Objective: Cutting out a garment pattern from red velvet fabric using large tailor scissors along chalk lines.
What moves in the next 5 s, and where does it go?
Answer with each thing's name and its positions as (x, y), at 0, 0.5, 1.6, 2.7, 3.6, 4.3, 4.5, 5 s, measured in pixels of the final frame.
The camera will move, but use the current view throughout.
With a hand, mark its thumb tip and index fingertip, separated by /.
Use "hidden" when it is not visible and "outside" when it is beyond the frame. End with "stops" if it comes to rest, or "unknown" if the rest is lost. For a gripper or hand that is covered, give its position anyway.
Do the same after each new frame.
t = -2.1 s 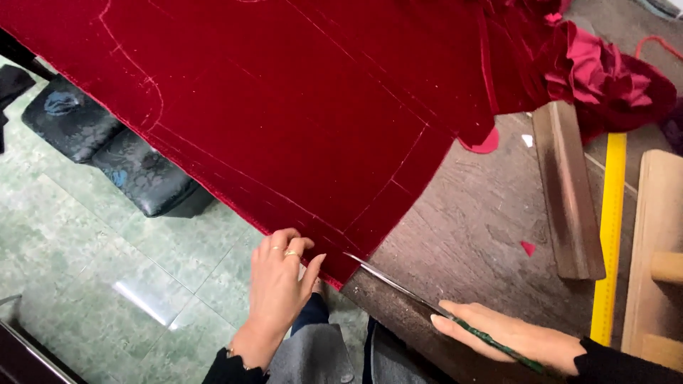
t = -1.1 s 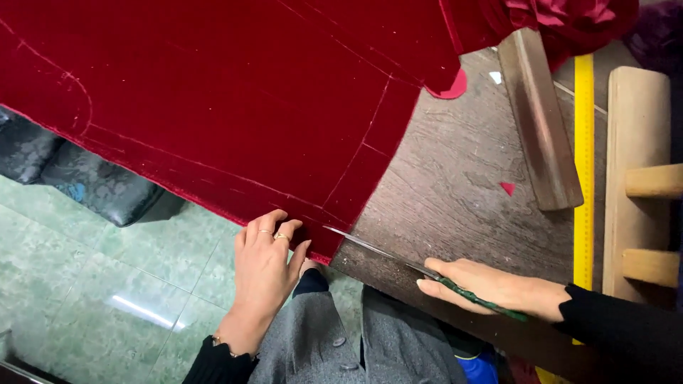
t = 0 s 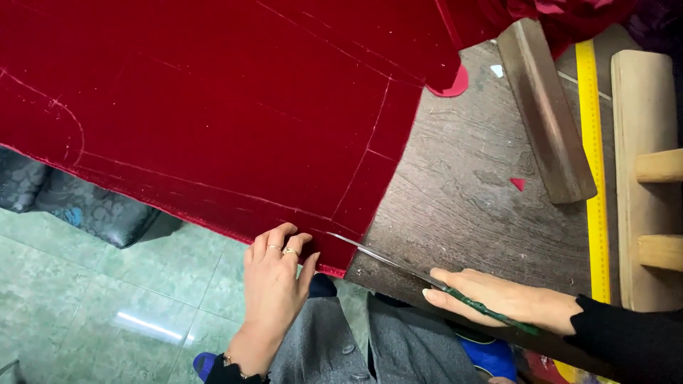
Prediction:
large tailor scissors with green handles: (433, 283) (432, 281) (432, 278) (417, 257) (414, 260) (416, 260) (406, 256) (394, 252)
left hand: (316, 254)/(307, 238) (314, 254)/(307, 238) (313, 253)/(305, 238) (303, 262)/(296, 244) (301, 262)/(297, 245) (300, 262)/(296, 245) (298, 261)/(292, 243) (297, 261)/(291, 247)
right hand: (427, 296)/(437, 293) (425, 293)/(436, 292) (422, 293)/(442, 303) (412, 271)/(433, 274) (405, 271)/(427, 282) (408, 275)/(412, 258) (394, 270)/(406, 266) (384, 264)/(414, 268)

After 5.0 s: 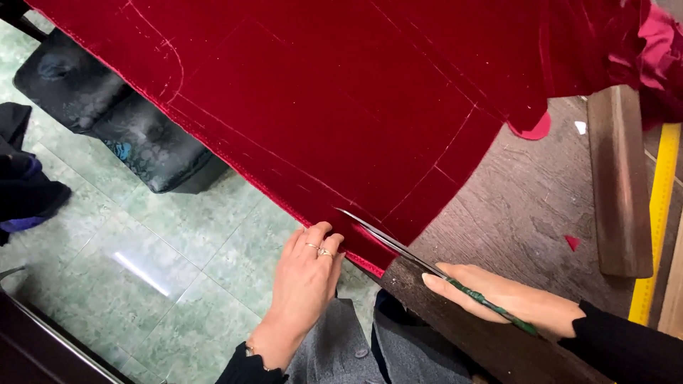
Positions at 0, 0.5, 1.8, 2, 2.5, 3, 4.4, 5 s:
large tailor scissors with green handles: (438, 272) (437, 268) (410, 252) (391, 242) (393, 240) (396, 239) (363, 224) (364, 220)
left hand: (342, 252)/(340, 238) (303, 226)/(297, 205) (272, 202)/(264, 181) (262, 193)/(255, 173) (262, 192)/(256, 174) (248, 184)/(242, 164) (219, 156)/(213, 160) (220, 150)/(220, 165)
right hand: (424, 281)/(453, 294) (430, 283)/(435, 278) (397, 263)/(413, 263) (403, 274)/(388, 259) (387, 257)/(402, 256) (384, 250)/(395, 233) (347, 228)/(367, 254) (348, 228)/(361, 233)

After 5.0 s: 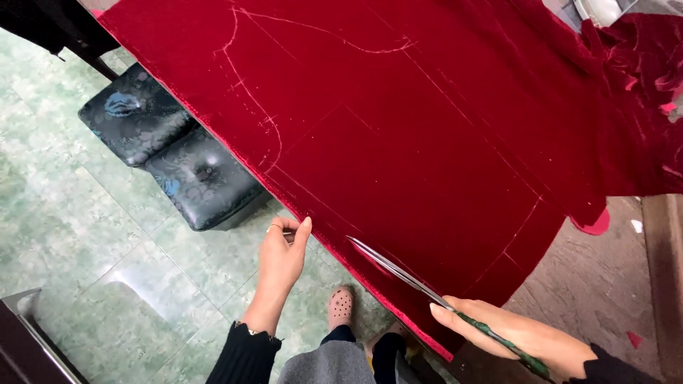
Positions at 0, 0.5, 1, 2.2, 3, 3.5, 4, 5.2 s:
large tailor scissors with green handles: (444, 304) (426, 292) (411, 280) (401, 273) (400, 270) (403, 272) (376, 254) (357, 238)
right hand: (432, 313)/(435, 314) (408, 293)/(437, 310) (441, 301)/(403, 291) (389, 272)/(409, 301) (384, 269)/(412, 293) (386, 270)/(415, 294) (358, 255)/(390, 275) (336, 234)/(372, 254)

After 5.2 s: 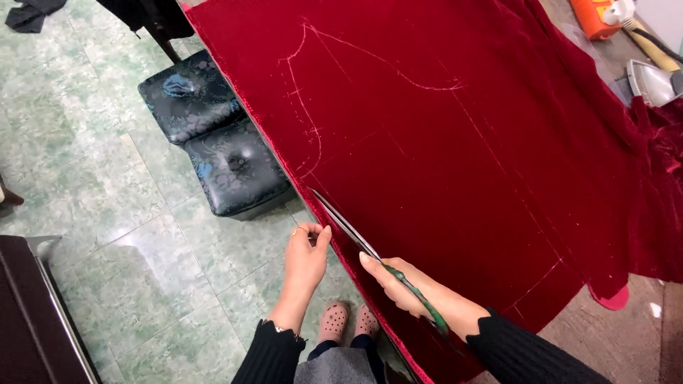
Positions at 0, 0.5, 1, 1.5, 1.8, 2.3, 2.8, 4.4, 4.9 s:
large tailor scissors with green handles: (378, 259) (366, 243) (360, 238) (429, 258) (547, 290) (618, 307) (614, 294) (652, 303) (643, 289)
left hand: (326, 228)/(325, 238) (328, 230)/(323, 236) (327, 231)/(323, 237) (331, 234)/(325, 238) (340, 252)/(328, 250) (336, 279)/(324, 275) (336, 276)/(325, 271) (336, 284)/(327, 270) unknown
right hand: (359, 251)/(389, 278) (351, 237)/(364, 270) (339, 233)/(359, 265) (417, 256)/(438, 291) (531, 282)/(540, 317) (604, 301)/(611, 338) (599, 296)/(605, 325) (629, 297)/(648, 328) (618, 297)/(613, 281)

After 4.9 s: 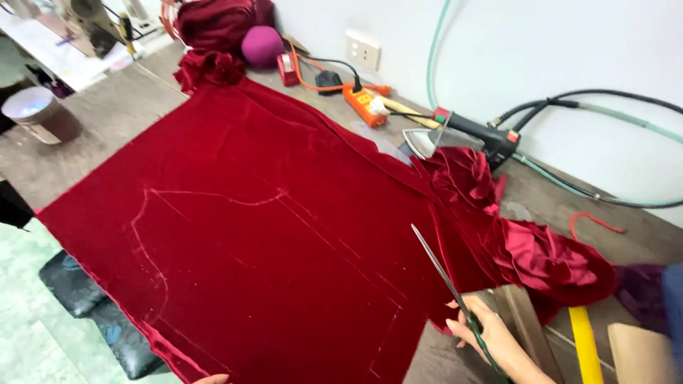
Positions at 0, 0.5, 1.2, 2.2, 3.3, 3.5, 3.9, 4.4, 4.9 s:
large tailor scissors with green handles: (463, 306) (446, 282) (457, 307) (398, 251) (365, 198) (348, 185) (336, 166) stops
right hand: (448, 322)/(445, 308) (443, 305)/(441, 293) (452, 328)/(461, 330) (394, 263)/(401, 264) (362, 200)/(380, 214) (345, 188)/(361, 201) (335, 171)/(348, 183) (332, 170)/(349, 169) (335, 171)/(350, 165)

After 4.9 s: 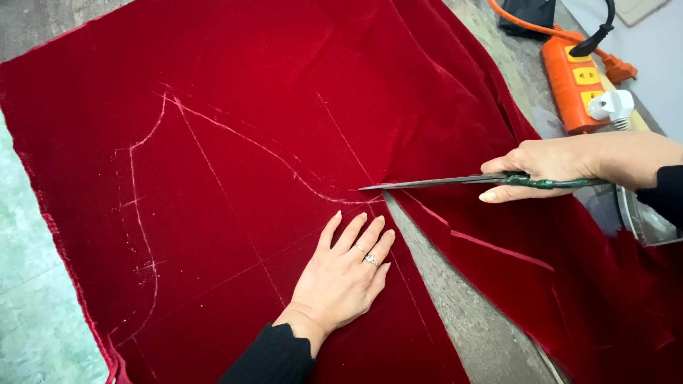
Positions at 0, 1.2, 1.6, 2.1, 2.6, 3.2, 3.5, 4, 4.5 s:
large tailor scissors with green handles: (482, 179) (476, 188) (474, 186) (473, 187) (460, 201) (455, 200) (454, 201) (447, 210) (439, 219)
right hand: (483, 199)/(512, 196) (472, 209)/(505, 209) (468, 208)/(510, 205) (471, 206)/(508, 203) (456, 219)/(485, 226) (452, 218)/(488, 220) (450, 217)/(489, 220) (439, 230)/(478, 234) (431, 234)/(470, 244)

